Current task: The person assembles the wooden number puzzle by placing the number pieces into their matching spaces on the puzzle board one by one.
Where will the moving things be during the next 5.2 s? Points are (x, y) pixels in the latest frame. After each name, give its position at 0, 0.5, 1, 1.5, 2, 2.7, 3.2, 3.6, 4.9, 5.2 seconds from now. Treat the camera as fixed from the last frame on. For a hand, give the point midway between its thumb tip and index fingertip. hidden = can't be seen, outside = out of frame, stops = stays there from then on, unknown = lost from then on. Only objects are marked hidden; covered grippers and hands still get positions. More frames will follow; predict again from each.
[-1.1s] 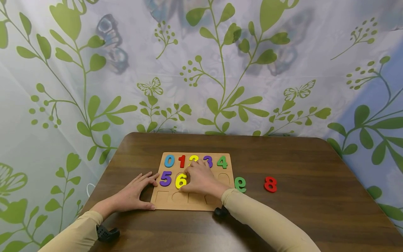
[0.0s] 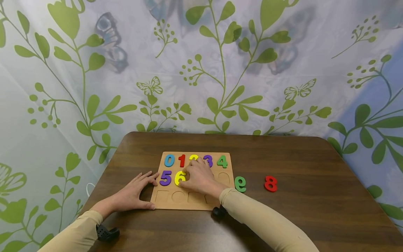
right hand: (185, 179) (186, 176) (207, 163) (228, 161) (254, 165) (272, 174) (277, 182) stops

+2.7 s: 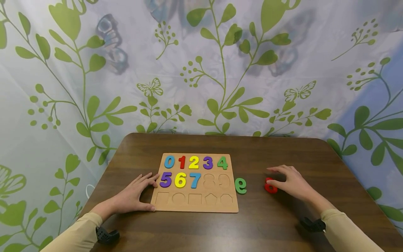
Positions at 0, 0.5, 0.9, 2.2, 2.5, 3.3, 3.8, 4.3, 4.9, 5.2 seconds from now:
red number 8 piece: (270, 185) (271, 184) (271, 184) (271, 184) (271, 184) (255, 177) (232, 177) (218, 179) (211, 181) (210, 181)
right hand: (272, 175) (277, 184) (277, 185) (276, 186) (276, 185) (259, 180) (236, 179) (223, 182) (216, 184) (215, 183)

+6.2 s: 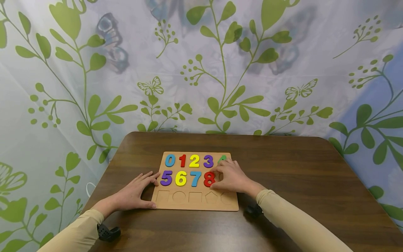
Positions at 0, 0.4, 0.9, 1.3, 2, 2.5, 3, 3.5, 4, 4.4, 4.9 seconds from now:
green number 9 piece: (241, 185) (241, 185) (241, 185) (241, 185) (242, 183) (252, 179) (252, 178) (253, 172) (253, 176) stops
right hand: (214, 181) (218, 178) (233, 170) (243, 175) (244, 184) (254, 180) (256, 181) (259, 174) (263, 175) (258, 178) (256, 179)

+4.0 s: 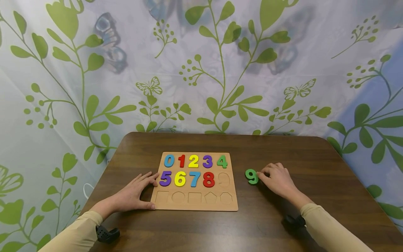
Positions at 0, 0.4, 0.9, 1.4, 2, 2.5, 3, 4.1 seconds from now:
green number 9 piece: (252, 176) (251, 177) (250, 177) (250, 177) (250, 177) (249, 178) (237, 177) (224, 180)
right hand: (262, 175) (257, 178) (255, 179) (255, 179) (255, 179) (253, 179) (241, 180) (228, 182)

